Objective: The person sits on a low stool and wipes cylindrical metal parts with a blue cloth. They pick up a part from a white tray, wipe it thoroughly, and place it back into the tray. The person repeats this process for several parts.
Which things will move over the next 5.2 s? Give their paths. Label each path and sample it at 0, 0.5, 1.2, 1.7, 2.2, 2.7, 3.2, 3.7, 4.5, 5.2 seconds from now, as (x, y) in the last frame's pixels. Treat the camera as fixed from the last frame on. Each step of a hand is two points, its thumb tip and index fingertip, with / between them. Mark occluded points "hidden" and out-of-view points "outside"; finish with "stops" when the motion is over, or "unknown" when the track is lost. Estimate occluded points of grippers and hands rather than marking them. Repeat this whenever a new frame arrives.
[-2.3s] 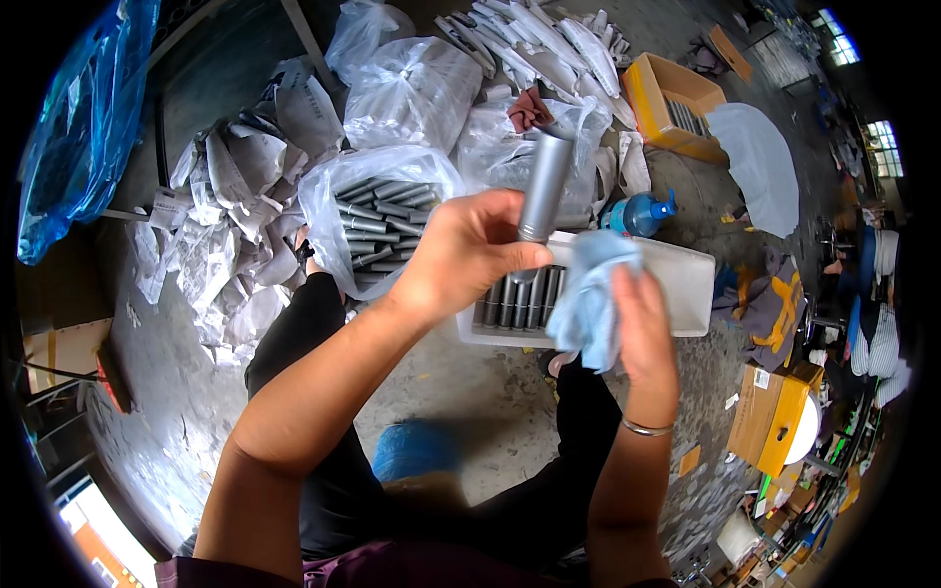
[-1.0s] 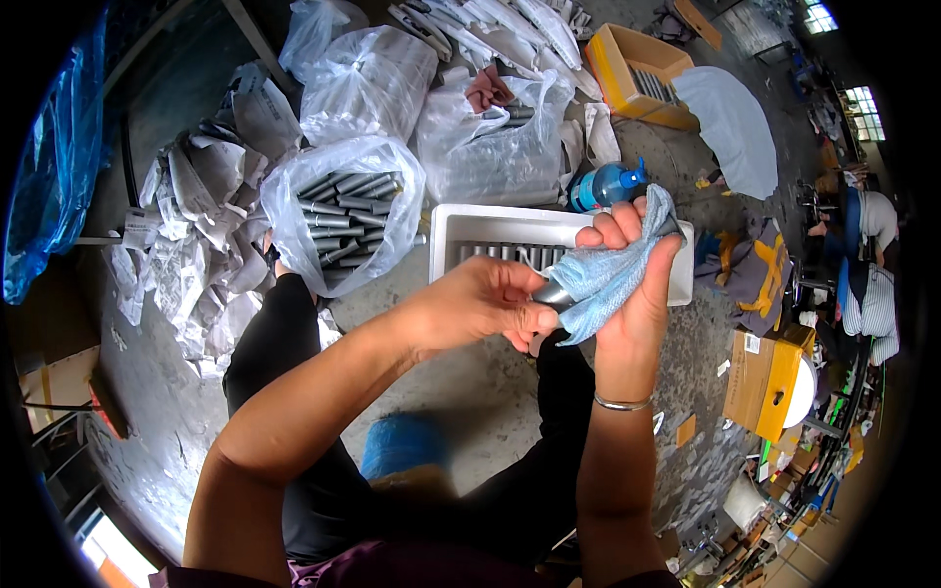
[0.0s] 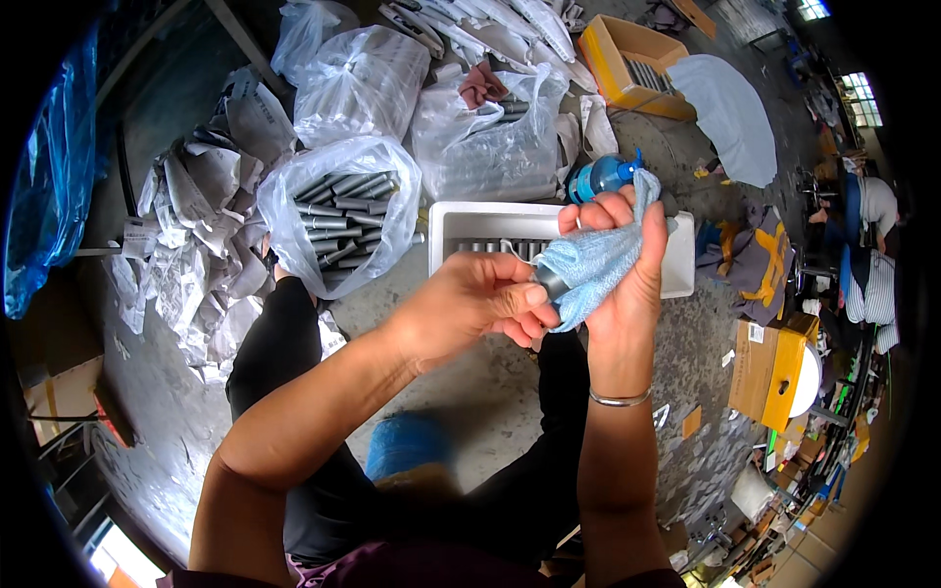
light blue cloth: (595, 265) (537, 278) (472, 325) (487, 333) (503, 273) (490, 265) (541, 240) (546, 238) (484, 247) (494, 253)
silver metal tube: (588, 262) (573, 210) (467, 245) (473, 237) (468, 240) (484, 235) (471, 249) (477, 248) (469, 259) (470, 271)
left hand: (542, 290)/(547, 292) (498, 291)/(487, 279) (453, 189)/(480, 169) (439, 179)/(483, 155) (455, 183)/(483, 163) (483, 205)/(500, 181) (447, 177)/(495, 167) (457, 175)/(488, 174) (476, 188)/(485, 191) (474, 201)/(480, 201)
right hand: (665, 209)/(624, 193) (533, 234)/(529, 223) (440, 316)/(452, 295) (476, 298)/(470, 276) (556, 233)/(509, 198) (465, 256)/(498, 212) (559, 207)/(552, 177) (518, 240)/(550, 210) (499, 256)/(487, 235) (520, 263)/(500, 233)

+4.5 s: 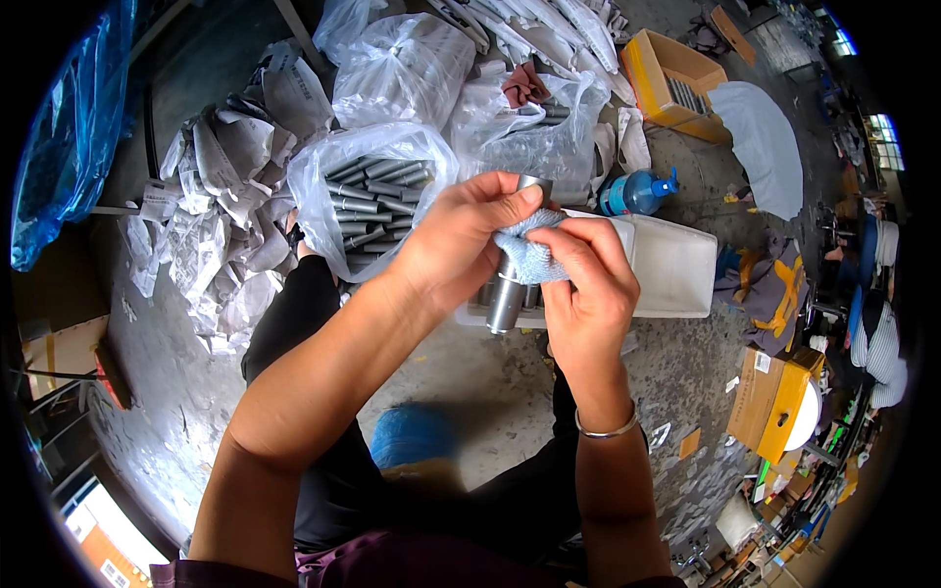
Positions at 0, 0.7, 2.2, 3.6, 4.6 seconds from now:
light blue cloth: (532, 247) (542, 254) (566, 274) (466, 312) (597, 227)
silver metal tube: (516, 257) (516, 269) (501, 229) hidden (611, 232)
left hand: (532, 188)/(539, 191) (528, 200)/(532, 201) (481, 143)/(519, 150) (508, 139)/(515, 170) (562, 257)/(547, 241)
right hand: (545, 257)/(538, 235) (564, 267)/(551, 235) (573, 248)/(580, 252) (466, 290)/(486, 235) (687, 234)/(628, 197)

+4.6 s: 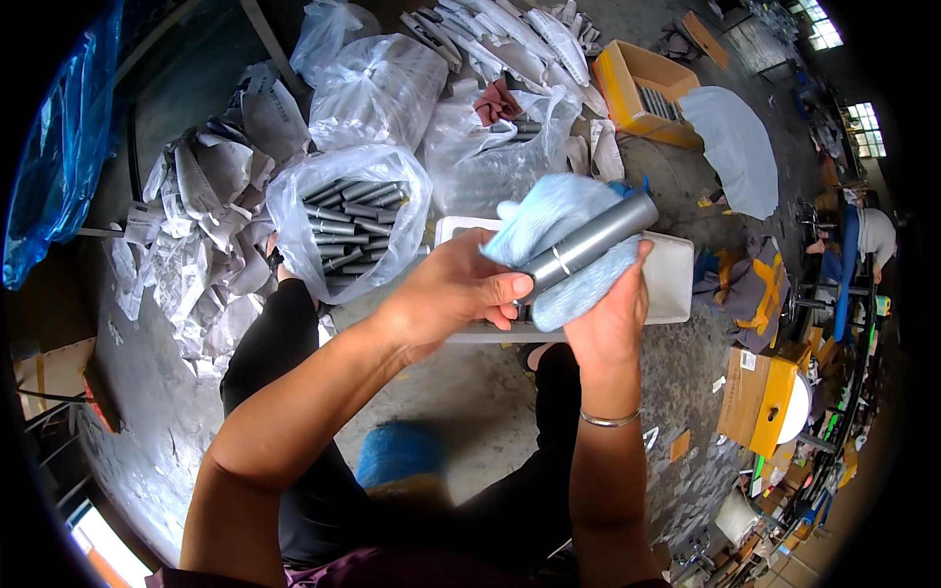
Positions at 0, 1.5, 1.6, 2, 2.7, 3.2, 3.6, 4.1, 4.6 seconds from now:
light blue cloth: (566, 243) (584, 273) (582, 273) (536, 243) (461, 331) (462, 328) (517, 302) (555, 282) (498, 263)
silver metal tube: (579, 247) (605, 265) (603, 266) (601, 234) (489, 252) (485, 253) (475, 254) (469, 262) (475, 274)
left hand: (531, 274)/(518, 259) (538, 301)/(542, 321) (536, 301)/(541, 321) (537, 300)/(524, 301) (468, 182)/(504, 186) (469, 181)/(501, 179) (467, 178)/(497, 179) (462, 178)/(510, 190) (483, 195)/(508, 202)
right hand: (655, 244)/(596, 212) (627, 230)/(603, 224) (625, 231)/(600, 225) (548, 246)/(543, 242) (460, 305)/(459, 281) (493, 279)/(485, 259) (562, 243)/(539, 236) (550, 273)/(579, 249) (494, 280)/(491, 260)

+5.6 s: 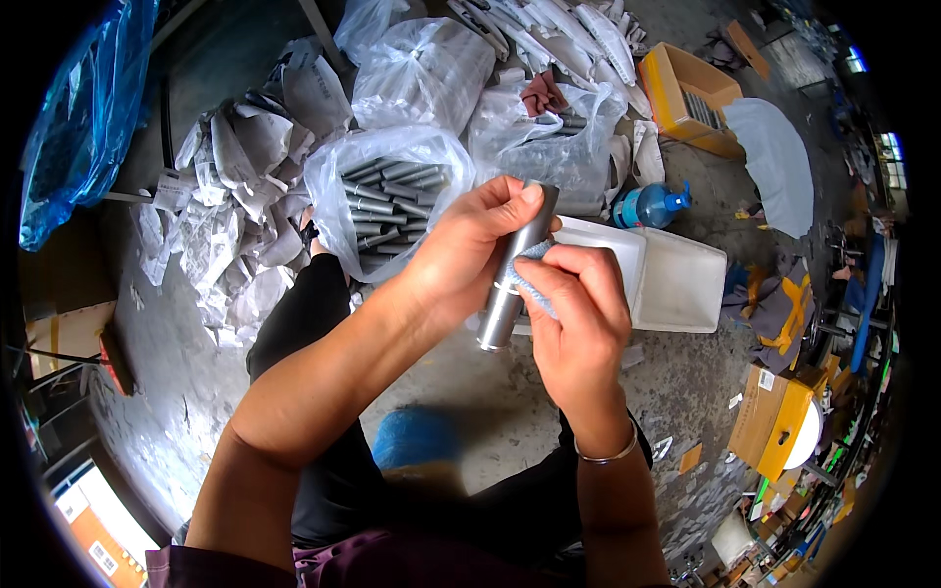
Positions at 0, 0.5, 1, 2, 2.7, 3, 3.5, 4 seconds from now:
light blue cloth: (532, 279) (541, 263) (582, 266) (536, 300) (517, 337) (480, 337) hidden hidden
silver metal tube: (518, 266) (518, 269) (511, 252) (501, 221) (516, 221) (463, 193) (534, 266) (546, 282)
left hand: (534, 186)/(548, 198) (534, 184)/(546, 198) (510, 165)/(549, 182) (480, 134)/(526, 143) (516, 179)/(539, 147) (462, 154)/(463, 139) (553, 253)/(549, 226) (565, 270)/(555, 247)
right hand: (531, 279)/(532, 259) (539, 267)/(541, 246) (603, 233)/(607, 213) (584, 243)/(550, 228) (526, 292)/(513, 261) (485, 355)/(500, 343) (492, 414)/(499, 406) (546, 432)/(548, 425)

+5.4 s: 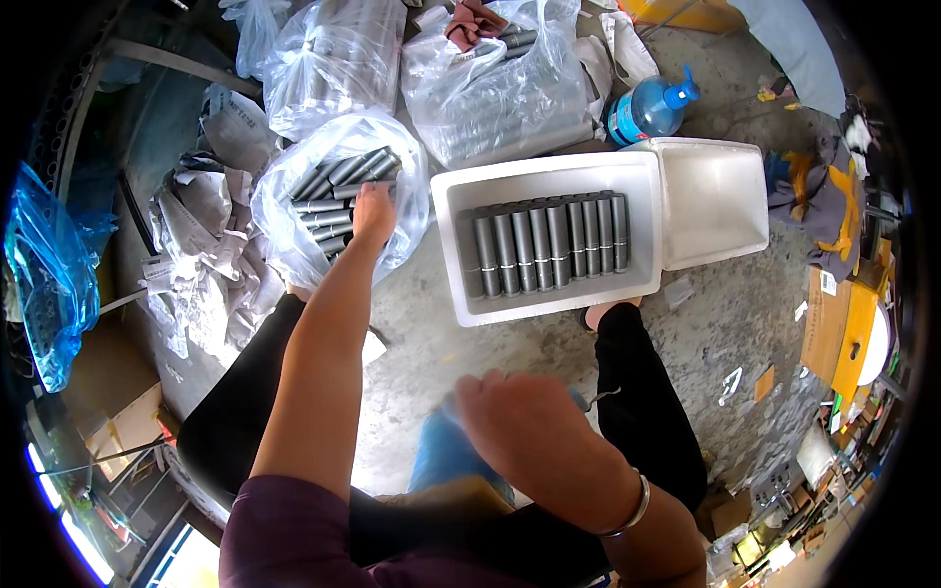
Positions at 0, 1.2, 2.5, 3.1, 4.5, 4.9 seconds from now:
light blue cloth: hidden (432, 395) (510, 205) (531, 221) (453, 348) (461, 498)
silver metal tube: hidden (329, 251) (413, 202) (443, 163) (478, 267) (457, 347)
left hand: (388, 199)/(385, 185) (213, 145)/(268, 195) (413, 303)/(412, 268) (436, 277)/(419, 248) (464, 336)/(458, 299) (443, 441)/(463, 416)
right hand: (491, 422)/(488, 411) (388, 354)/(442, 264) (592, 157)/(541, 127) (667, 165)/(560, 106) (448, 205)/(508, 165) (413, 450)/(422, 244)

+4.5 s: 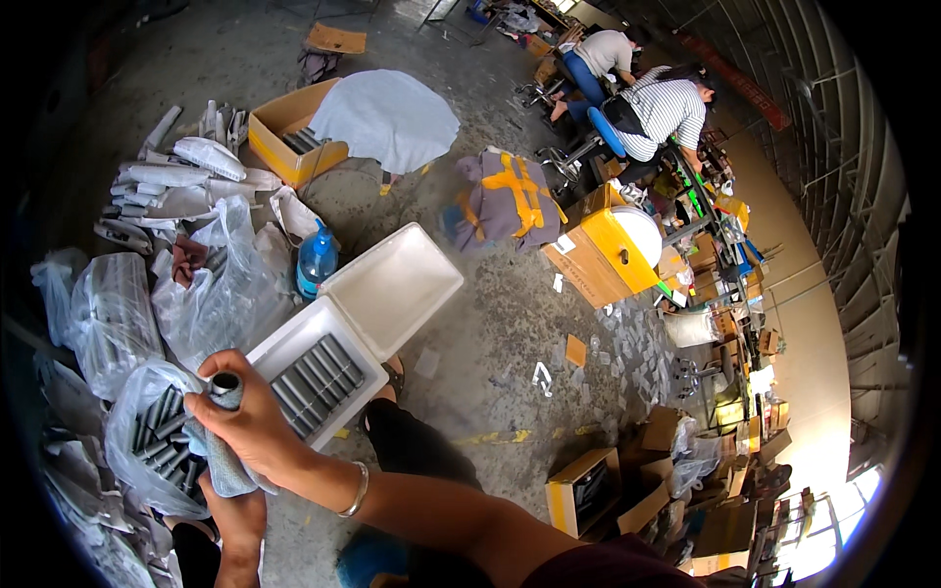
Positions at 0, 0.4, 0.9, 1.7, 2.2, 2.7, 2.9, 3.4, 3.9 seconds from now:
light blue cloth: (225, 459) (235, 493) (222, 455) (243, 497) (228, 454) (228, 453) (243, 474) (230, 461) (243, 439)
silver metal tube: (226, 426) (221, 454) (221, 422) (226, 455) (227, 422) (229, 426) (235, 436) (228, 430) (250, 409)
left hand: (256, 471)/(241, 454) (272, 522)/(278, 509) (267, 495)/(266, 469) (277, 529)/(279, 505) (270, 489)/(258, 463) (277, 464)/(253, 432) (273, 518)/(274, 500) (272, 487)/(255, 460) (244, 481)/(265, 478)
right hand: (189, 401)/(201, 376) (191, 453)/(179, 413) (182, 405)/(187, 377) (190, 459)/(169, 407) (188, 406)/(190, 367) (191, 399)/(203, 366) (198, 439)/(185, 392) (188, 421)/(187, 372) (207, 384)/(209, 345)

